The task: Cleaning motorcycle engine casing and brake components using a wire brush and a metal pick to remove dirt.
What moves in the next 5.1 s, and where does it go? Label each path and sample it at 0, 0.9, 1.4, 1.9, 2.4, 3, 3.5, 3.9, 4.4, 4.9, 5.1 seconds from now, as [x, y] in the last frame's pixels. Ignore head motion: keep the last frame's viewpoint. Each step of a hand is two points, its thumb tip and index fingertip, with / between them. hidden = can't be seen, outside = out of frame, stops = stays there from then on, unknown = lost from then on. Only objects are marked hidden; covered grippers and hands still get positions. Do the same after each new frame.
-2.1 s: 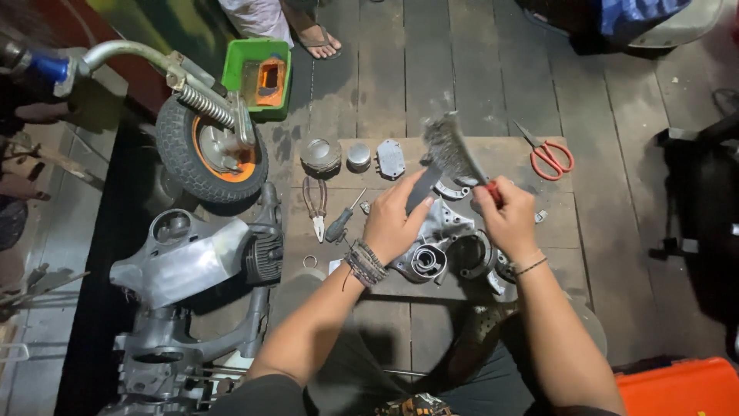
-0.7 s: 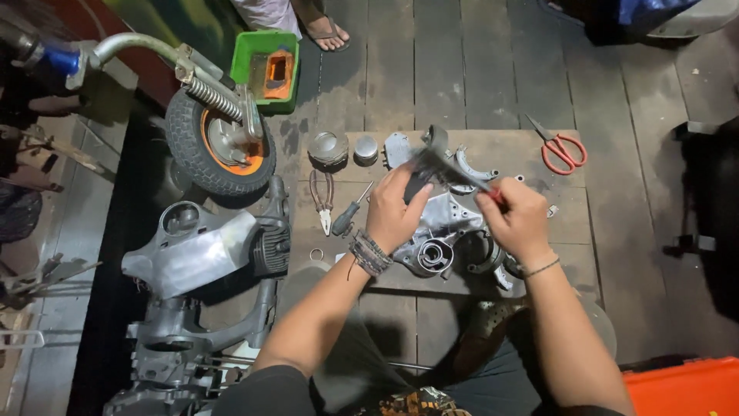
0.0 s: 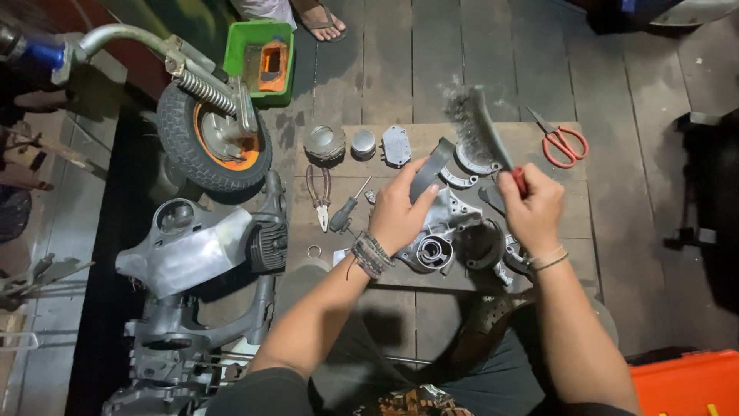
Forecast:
wire brush with red handle: [492, 141] [484, 146] [510, 138] [471, 172] [480, 156] [500, 141] [473, 167] [469, 168] [471, 161] [475, 181] [494, 195]
curved brake shoe with dark lining: [430, 169] [426, 168] [432, 168] [422, 175] [425, 179] [432, 171] [422, 179] [423, 179] [425, 179] [419, 178] [389, 150]
left hand: [433, 186]/[426, 160] [428, 184]/[423, 158] [432, 188]/[429, 161] [427, 187]/[420, 162] [431, 191]/[428, 162] [435, 192]/[432, 163] [428, 189]/[426, 165] [429, 190]/[424, 166] [432, 191]/[428, 163] [427, 188]/[418, 162] [399, 163]/[388, 133]
right hand: [504, 174]/[515, 198] [495, 178]/[511, 201] [504, 175]/[515, 196] [478, 196]/[494, 209] [487, 183]/[499, 201] [507, 175]/[517, 198] [489, 190]/[503, 209] [484, 193]/[499, 212] [486, 187]/[498, 203] [477, 187]/[489, 197] [499, 185]/[519, 201]

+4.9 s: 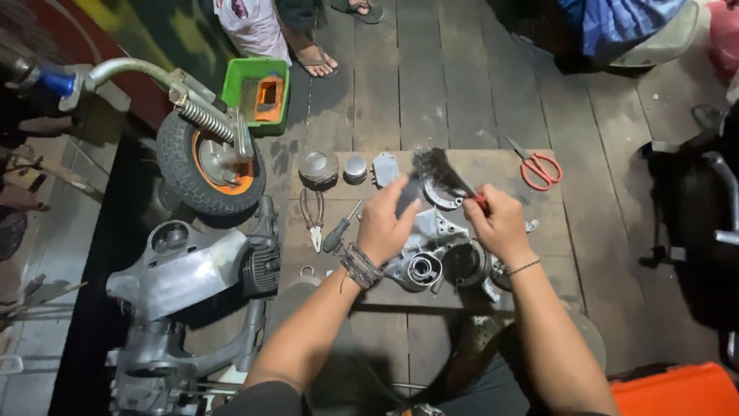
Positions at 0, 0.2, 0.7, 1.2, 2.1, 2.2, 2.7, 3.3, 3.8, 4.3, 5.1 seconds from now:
wire brush with red handle: [454, 178] [469, 181] [490, 210] [470, 225] [466, 238] stops
curved brake shoe with dark lining: [409, 192] [380, 165] [397, 189] [404, 181] [459, 195] [460, 194] [444, 195] [395, 195] [403, 202] [407, 204] [380, 210]
curved brake shoe with dark lining: hidden hidden hidden [534, 272] [534, 272] [527, 268] [533, 267] [533, 225] [542, 211] [663, 228] [450, 211]
left hand: [416, 201]/[407, 177] [390, 178]/[379, 152] [401, 209]/[395, 181] [404, 206]/[405, 184] [456, 218]/[459, 198] [459, 215]/[461, 196] [444, 212]/[442, 192] [411, 216]/[408, 208] [395, 214]/[398, 204] [401, 216]/[398, 214] [424, 191]/[437, 205]
right hand: [462, 200]/[474, 208] [482, 198]/[502, 212] [499, 211]/[509, 221] [472, 230]/[482, 222] [546, 251]/[538, 241] [531, 258]/[527, 247] [526, 251]/[537, 242] [504, 196]/[517, 188] [510, 184]/[512, 176] [637, 189]/[622, 190] [470, 190]/[480, 191]

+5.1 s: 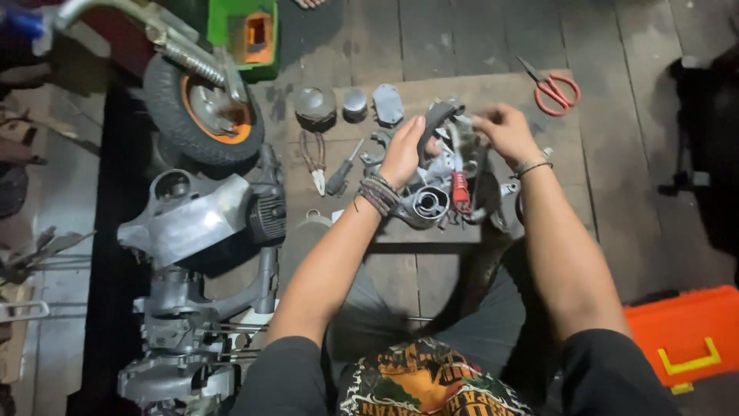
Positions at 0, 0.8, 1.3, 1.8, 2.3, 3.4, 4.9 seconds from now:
curved brake shoe with dark lining: [436, 119] [345, 60] [339, 62] [372, 82] [396, 79] [401, 84] [381, 82]
flat dark metal pick: hidden hidden [512, 105] [472, 105] [436, 116] stops
left hand: [418, 117]/[433, 132] [373, 100]/[384, 108] [368, 93]/[385, 110] [399, 123]/[405, 110] [408, 123]/[415, 113] [407, 128]/[418, 126] [403, 124]/[412, 123]
right hand: [470, 117]/[480, 119] [502, 130]/[504, 131] [511, 116]/[521, 112] [469, 108]/[475, 102] [449, 121]/[447, 117] [438, 125]/[437, 120] [441, 127]/[437, 120]

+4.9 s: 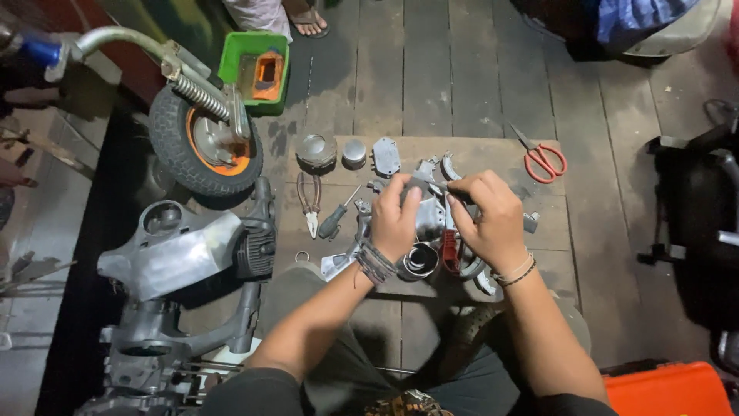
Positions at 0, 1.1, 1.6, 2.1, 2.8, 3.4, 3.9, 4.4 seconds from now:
curved brake shoe with dark lining: [416, 185] [418, 186] [428, 196] [414, 183] [425, 193] [424, 192] [415, 186] [423, 192]
left hand: [415, 187]/[422, 186] [416, 191]/[423, 184] [429, 198]/[435, 193] [416, 188]/[417, 181] [426, 191]/[435, 191] [426, 193]/[432, 187] [416, 188]/[420, 183] [426, 195]/[428, 190]

